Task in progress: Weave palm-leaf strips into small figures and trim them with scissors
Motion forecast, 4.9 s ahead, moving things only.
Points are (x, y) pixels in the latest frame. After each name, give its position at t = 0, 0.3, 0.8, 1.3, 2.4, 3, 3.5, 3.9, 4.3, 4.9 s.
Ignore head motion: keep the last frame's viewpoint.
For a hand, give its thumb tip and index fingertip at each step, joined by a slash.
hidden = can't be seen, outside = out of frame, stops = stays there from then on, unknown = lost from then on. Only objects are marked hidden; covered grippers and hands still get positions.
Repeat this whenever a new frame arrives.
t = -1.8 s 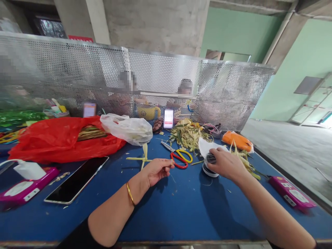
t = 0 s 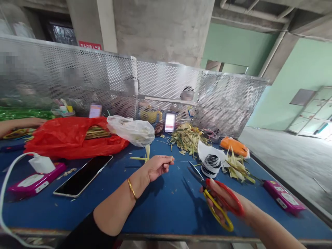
red and yellow handled scissors: (212, 193) (204, 180) (197, 190) (197, 190) (201, 188) (202, 184) (192, 180) (192, 181) (192, 182) (195, 181)
short length of thin wire: (179, 161) (178, 163) (175, 166) (173, 170) (175, 168) (173, 165) (174, 166) stops
right hand: (208, 179)/(203, 193) (194, 173)/(198, 183) (185, 172)/(184, 169) (174, 159)/(172, 159) (195, 177)/(194, 174) (204, 190)/(198, 175) (189, 196)/(190, 165) (187, 187)/(188, 168) (188, 185)/(187, 169) (193, 181)/(192, 171)

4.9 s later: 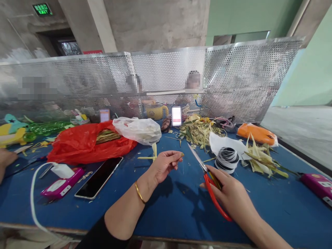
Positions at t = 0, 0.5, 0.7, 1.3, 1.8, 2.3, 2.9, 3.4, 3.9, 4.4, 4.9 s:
red and yellow handled scissors: (209, 180) (212, 193) stops
cross-shaped palm-leaf figure: (154, 157) (154, 157) (154, 157) (154, 157) (154, 157) (155, 159) (177, 147) (179, 156) (181, 162) (180, 155) (180, 156)
small woven palm-leaf piece: (182, 155) (184, 158) (185, 161) (186, 162) (195, 151) (192, 154) (186, 142) (186, 149) (182, 154) hidden hidden
short length of thin wire: (183, 167) (185, 170) (187, 173) (186, 176) (179, 177) stops
left hand: (184, 154)/(183, 156) (185, 158)/(184, 158) (186, 159)/(185, 161) (187, 158)/(186, 164) (178, 164)/(181, 166) (160, 156)/(154, 161) (179, 144)/(178, 148) (170, 140)/(173, 145) (185, 163)/(186, 168) (182, 153)/(185, 156) (182, 155)/(186, 158)
right hand: (205, 181)/(203, 168) (209, 186)/(206, 183) (190, 165)/(185, 157) (188, 159)/(186, 162) (196, 151)/(196, 152) (192, 155)/(193, 158) (186, 145)/(188, 148) (186, 148)/(186, 150) (182, 153)/(184, 156) (185, 151)/(184, 154) (182, 156)/(183, 157)

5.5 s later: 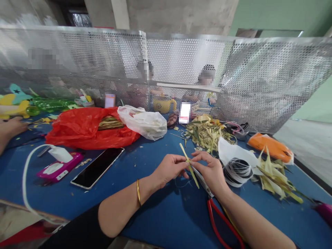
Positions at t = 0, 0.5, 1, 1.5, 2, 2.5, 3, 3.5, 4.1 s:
cross-shaped palm-leaf figure: (188, 161) (185, 158) (187, 166) (190, 170) (193, 162) (192, 162) (191, 164) (187, 164) (186, 166)
left hand: (192, 164)/(194, 167) (188, 157)/(190, 160) (192, 168)/(193, 173) (192, 168)/(191, 176) (196, 165)/(192, 160) (191, 158)/(193, 160) (195, 164)/(189, 161) (190, 164)/(187, 161) (193, 166)/(188, 164)
right hand: (190, 161)/(192, 164) (199, 158)/(192, 155) (191, 162)/(193, 167) (190, 165)/(192, 164) (193, 157)/(196, 157) (193, 158)/(196, 160) (192, 160)/(195, 159) (194, 162)/(188, 152) (189, 167)/(188, 170)

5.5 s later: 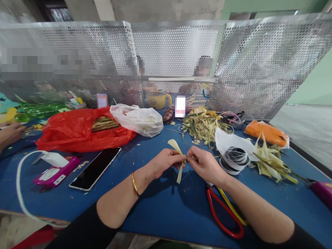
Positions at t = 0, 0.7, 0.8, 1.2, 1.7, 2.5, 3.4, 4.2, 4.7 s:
cross-shaped palm-leaf figure: (183, 159) (184, 158) (183, 157) (173, 146) (176, 149) (179, 152) (186, 155) (189, 160) (180, 148)
short length of thin wire: (181, 175) (181, 175) (181, 175) (180, 174) (185, 155) (190, 150) hidden hidden hidden
left hand: (188, 158)/(187, 164) (187, 157)/(187, 163) (186, 157)/(185, 163) (176, 144)/(178, 150) (179, 148)/(181, 152) (181, 151)/(182, 156) (188, 155)/(188, 162) (192, 161)/(192, 165) (183, 148)/(183, 153)
right hand: (190, 158)/(190, 161) (190, 157)/(189, 161) (189, 156)/(189, 159) (187, 169)/(186, 168) (187, 154)/(190, 158) (193, 153)/(197, 158) (187, 154)/(191, 159) (190, 155)/(194, 160) (187, 158)/(188, 164)

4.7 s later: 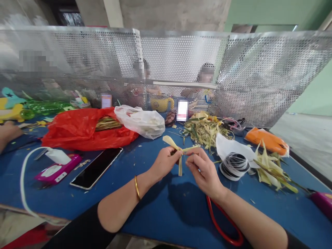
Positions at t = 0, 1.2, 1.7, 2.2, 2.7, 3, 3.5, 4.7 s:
cross-shaped palm-leaf figure: (181, 151) (188, 157) (181, 152) (183, 156) (184, 153) (181, 155) (190, 165) (186, 155)
left hand: (185, 151)/(184, 156) (190, 158)/(190, 163) (182, 154)/(182, 157) (183, 161)/(181, 163) (186, 153)/(186, 159) (182, 155)/(180, 161) (191, 167)/(191, 171) (190, 155)/(190, 157)
right hand: (188, 161)/(189, 168) (195, 151)/(200, 156) (192, 158)/(197, 162) (189, 159)/(193, 168) (192, 154)/(196, 158) (188, 158)/(189, 167) (196, 152)/(200, 157) (194, 152)/(195, 153)

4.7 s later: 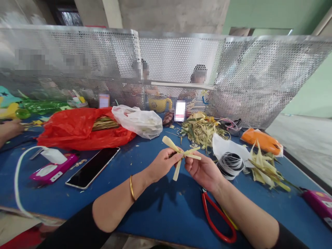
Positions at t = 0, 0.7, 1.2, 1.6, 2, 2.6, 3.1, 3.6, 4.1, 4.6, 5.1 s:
cross-shaped palm-leaf figure: (182, 154) (180, 159) (184, 157) (178, 151) (182, 162) (181, 154) (182, 162) (182, 154) (182, 162) (182, 154) (179, 158)
left hand: (186, 154)/(187, 156) (183, 161)/(180, 169) (188, 158)/(185, 165) (180, 152)/(180, 155) (183, 166)/(179, 171) (182, 154)/(182, 156) (183, 165)/(180, 171) (184, 154)/(184, 157) (182, 166)/(179, 172) (184, 155)/(185, 157) (181, 159)/(179, 163)
right hand: (190, 151)/(192, 152) (183, 161)/(185, 166) (188, 156)/(192, 157) (184, 158)/(187, 166) (187, 160)/(191, 166) (183, 157)/(188, 164) (187, 161)/(189, 167) (184, 160)/(188, 164) (187, 161)/(189, 167) (185, 158)/(190, 162) (184, 160)/(188, 168)

